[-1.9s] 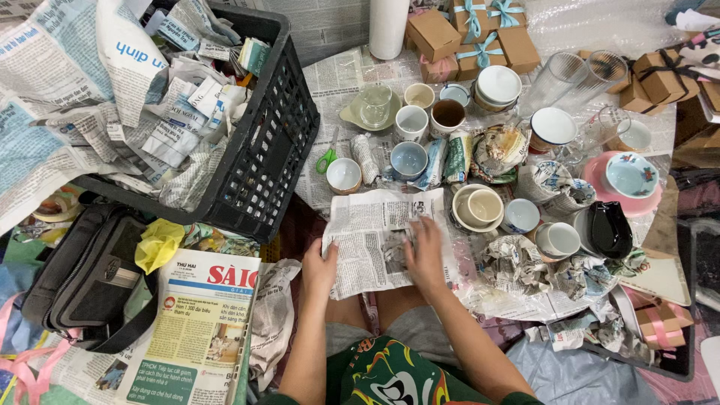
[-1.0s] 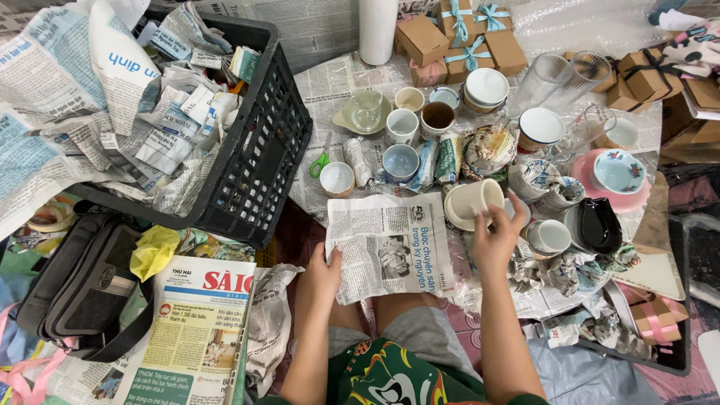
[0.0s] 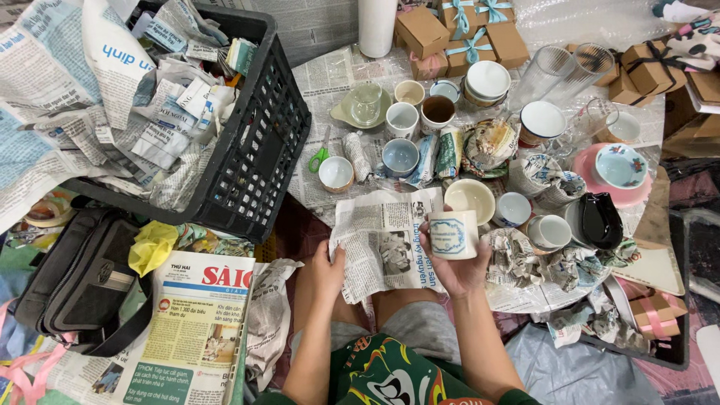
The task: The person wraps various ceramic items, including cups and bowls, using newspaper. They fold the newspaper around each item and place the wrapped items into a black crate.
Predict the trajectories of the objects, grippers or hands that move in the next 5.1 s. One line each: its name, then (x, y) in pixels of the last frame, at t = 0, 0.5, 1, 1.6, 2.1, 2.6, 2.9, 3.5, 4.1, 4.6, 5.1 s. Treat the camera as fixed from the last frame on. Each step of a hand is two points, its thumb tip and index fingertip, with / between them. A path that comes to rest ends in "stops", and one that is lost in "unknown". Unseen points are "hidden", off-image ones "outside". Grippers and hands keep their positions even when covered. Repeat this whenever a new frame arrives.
cream cup with blue label: (453, 234) (433, 228) (409, 238) (397, 233) (396, 231) hidden hidden hidden hidden (393, 229) (404, 250)
newspaper sheet with portrait photo: (385, 243) (379, 242) (381, 241) (379, 243) (398, 227) (408, 233) (405, 234) (404, 234) (404, 232) (396, 235) (389, 229)
left hand: (341, 246)/(339, 242) (340, 245)/(338, 244) (341, 245)/(337, 241) (342, 245)/(340, 240) (376, 235)/(375, 233) (401, 248)/(400, 236) (399, 260)/(398, 239) (401, 255)/(391, 240) (409, 267)/(396, 242) (356, 255)/(350, 243) (364, 249)/(375, 252)
right hand: (487, 236)/(446, 205) (461, 219)/(425, 211) (411, 240)/(417, 222) (391, 253)/(406, 217) (401, 256)/(416, 220) (433, 258)/(448, 239) (425, 247)/(434, 231) (428, 247)/(432, 232) (419, 254)/(425, 244) (390, 249)/(400, 214) (398, 248)/(419, 245)

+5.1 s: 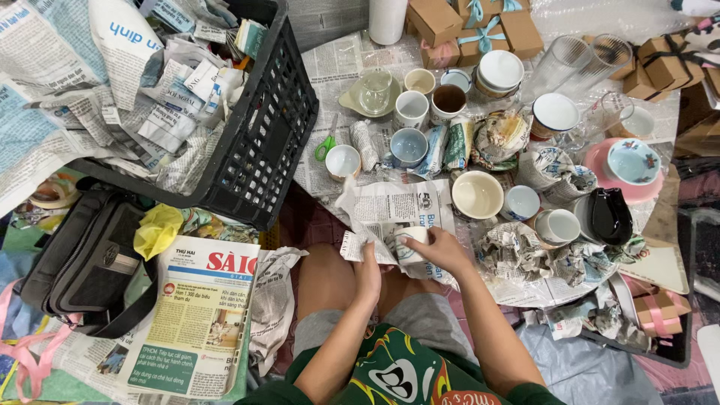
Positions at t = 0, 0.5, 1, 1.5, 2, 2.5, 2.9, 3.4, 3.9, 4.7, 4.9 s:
newspaper sheet with portrait photo: (396, 223) (410, 222) (400, 226) (421, 224) (418, 220) (418, 223) (433, 221) (415, 217) (416, 218) (437, 220) (436, 220)
left hand: (370, 242)/(381, 245) (413, 251)/(404, 232) (372, 228)/(388, 225) (427, 249)/(405, 215) (419, 246)/(391, 216) (409, 244)/(397, 222) (438, 246)/(430, 220) (401, 238)/(390, 223) (414, 244)/(393, 229) (433, 233)/(420, 217) (439, 235)/(424, 219)
right hand: (405, 242)/(425, 239) (417, 231)/(422, 226) (403, 228)/(422, 223) (442, 238)/(446, 248) (427, 253)/(430, 234) (428, 243)/(431, 233) (449, 242)/(453, 231) (421, 244)/(433, 227) (429, 236)/(428, 228) (450, 237)/(451, 235) (453, 236)/(454, 231)

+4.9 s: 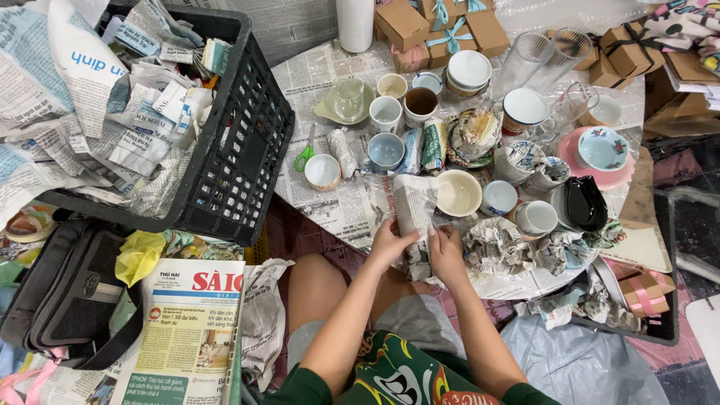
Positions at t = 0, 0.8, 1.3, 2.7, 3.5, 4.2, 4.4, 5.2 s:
newspaper sheet with portrait photo: (414, 219) (400, 207) (409, 197) (400, 219) (402, 221) (404, 219) (407, 216) (402, 220)
left hand: (418, 234)/(403, 219) (399, 227)/(386, 198) (405, 227)/(389, 188) (398, 250)/(373, 194) (398, 225)/(395, 209) (404, 231)/(399, 226) (398, 220)/(400, 221) (397, 220)/(409, 202)
right hand: (432, 234)/(433, 229) (411, 226)/(418, 213) (410, 216)/(405, 211) (391, 247)/(411, 214) (397, 240)/(417, 211) (399, 235)/(414, 208) (399, 236)/(429, 199) (396, 241)/(403, 220)

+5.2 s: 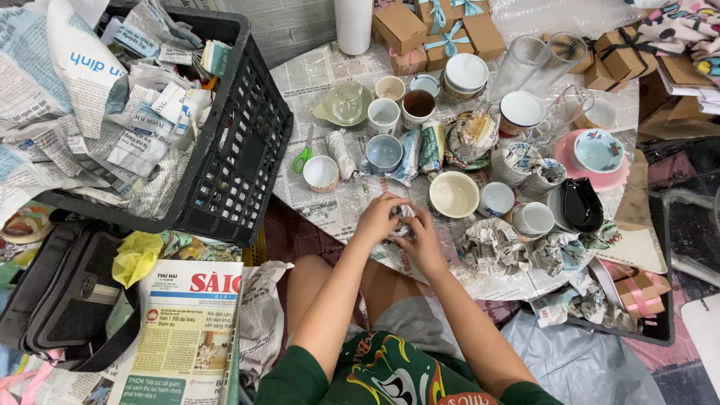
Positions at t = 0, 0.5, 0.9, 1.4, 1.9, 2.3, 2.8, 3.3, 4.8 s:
newspaper sheet with portrait photo: (402, 219) (400, 217) (400, 218) (398, 221) (394, 220) (395, 216) (396, 219) (388, 214) (347, 178)
small white bowl with brown outside: (321, 173) (321, 173) (321, 173) (321, 173) (321, 173) (321, 173) (321, 173) (321, 173) (305, 194)
left hand: (397, 219)/(409, 201) (389, 219)/(388, 199) (395, 218)/(393, 202) (386, 225)/(377, 214) (391, 223)/(379, 211) (392, 221)/(381, 207) (390, 221)/(380, 209) (380, 219)/(371, 205) (326, 203)/(286, 187)
right hand: (395, 240)/(402, 219) (398, 241)/(406, 225) (398, 238)/(406, 217) (394, 238)/(414, 200) (394, 239)/(410, 209) (391, 237)/(401, 191) (386, 234)/(409, 201) (377, 229)/(401, 201) (336, 195)/(359, 171)

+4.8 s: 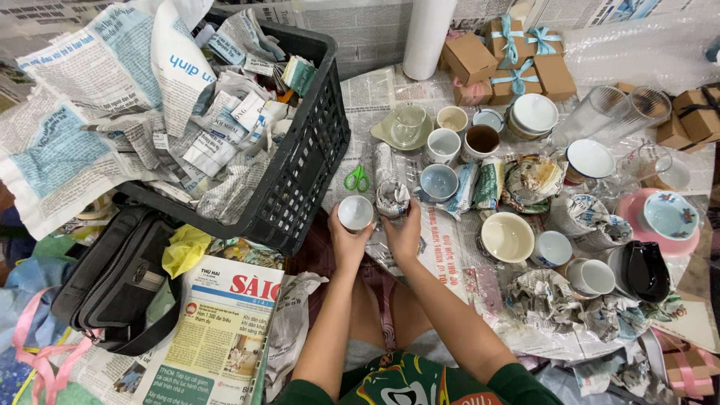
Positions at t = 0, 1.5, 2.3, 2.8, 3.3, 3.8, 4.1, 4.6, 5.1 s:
newspaper sheet with portrait photo: (393, 199) (373, 186) stops
small white bowl with brown outside: (356, 214) (445, 254) hidden hidden hidden hidden (441, 241) stops
crumpled newspaper sheet with blue headline: (231, 191) (231, 191) (242, 161) (226, 129) (214, 125) (190, 128) (237, 149) (394, 233) (449, 243)
left hand: (372, 224)/(336, 204) (444, 281)/(421, 231) (238, 163)/(218, 155) (222, 152)/(220, 151) (169, 140)/(168, 133) (157, 148)/(150, 142) (226, 163)/(221, 158) (327, 240)/(335, 228) (400, 259)/(405, 258)
right hand: (383, 218)/(411, 197) (450, 267)/(470, 254) (247, 130)/(235, 87) (256, 124)/(256, 106) (248, 124)/(246, 115) (238, 130)/(238, 111) (268, 165)/(266, 144) (423, 261)/(425, 246) (486, 269)/(490, 259)

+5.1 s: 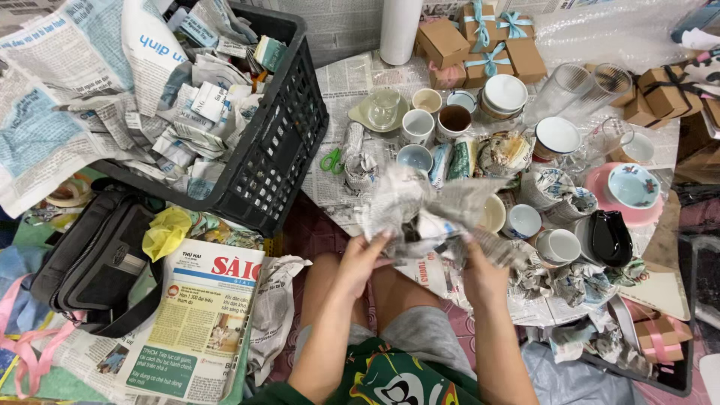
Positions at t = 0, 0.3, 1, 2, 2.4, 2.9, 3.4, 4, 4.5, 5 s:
small white bowl with brown outside: (426, 213) (426, 213) (426, 213) (426, 213) (426, 213) (426, 213) (440, 220) (457, 228) (393, 225) (395, 228)
crumpled newspaper sheet with blue headline: (433, 216) (414, 211) (381, 191) (362, 221) (377, 210) (377, 217) (372, 217) (379, 218) (402, 226) (403, 222)
left hand: (387, 232)/(393, 233) (366, 226)/(374, 222) (352, 234)/(358, 227) (326, 232)/(324, 223) (332, 217)/(323, 209) (333, 227)/(327, 222) (327, 230)/(318, 225) (373, 246)/(373, 239) (371, 253)/(367, 248) (361, 222)/(365, 213)
right hand: (468, 237)/(471, 228) (479, 230)/(478, 210) (458, 224)/(429, 222) (440, 236)/(431, 230) (458, 253)/(455, 237) (459, 242)/(458, 234) (435, 254)/(435, 240) (456, 263)/(462, 250) (397, 248)/(400, 241) (404, 250)/(403, 243)

